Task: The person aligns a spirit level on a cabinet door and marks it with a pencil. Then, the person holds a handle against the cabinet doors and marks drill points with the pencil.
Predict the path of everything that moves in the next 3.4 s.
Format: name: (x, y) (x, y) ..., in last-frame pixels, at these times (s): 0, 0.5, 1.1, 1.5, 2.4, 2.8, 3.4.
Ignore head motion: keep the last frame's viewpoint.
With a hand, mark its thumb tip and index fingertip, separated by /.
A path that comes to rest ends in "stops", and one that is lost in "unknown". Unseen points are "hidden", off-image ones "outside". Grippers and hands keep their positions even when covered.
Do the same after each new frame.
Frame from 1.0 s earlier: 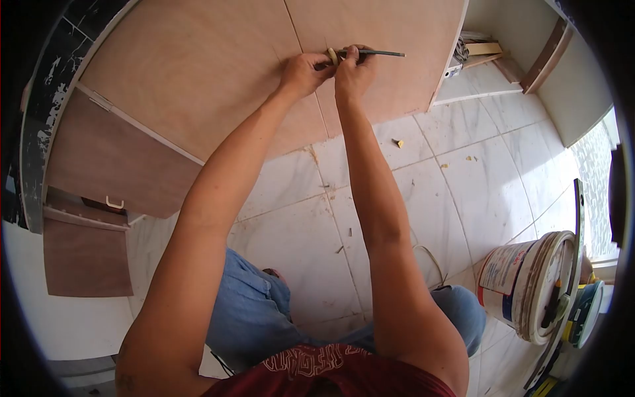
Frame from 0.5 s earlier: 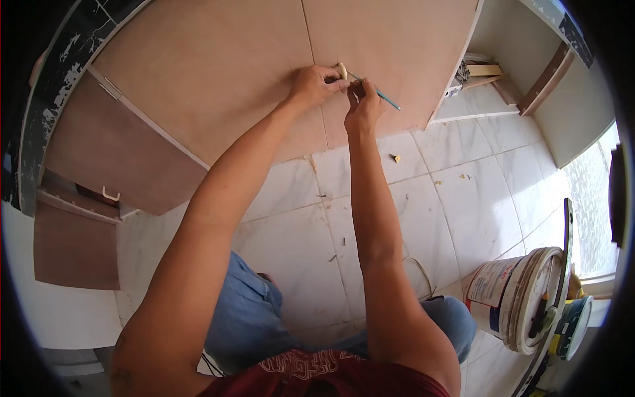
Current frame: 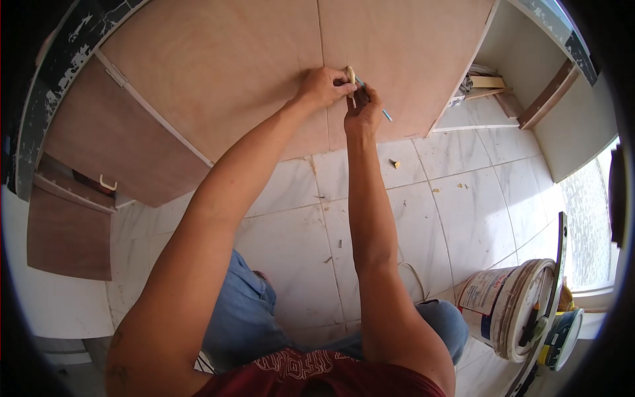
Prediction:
teal pencil: (373, 99) (373, 98) (376, 97) (378, 94) (368, 77) (366, 77) (381, 105)
right hand: (370, 86)/(365, 83) (368, 86)/(363, 82) (371, 85)/(367, 82) (376, 84)/(371, 81) (353, 78)/(355, 77) (355, 78)/(357, 78) (370, 92)/(366, 93)

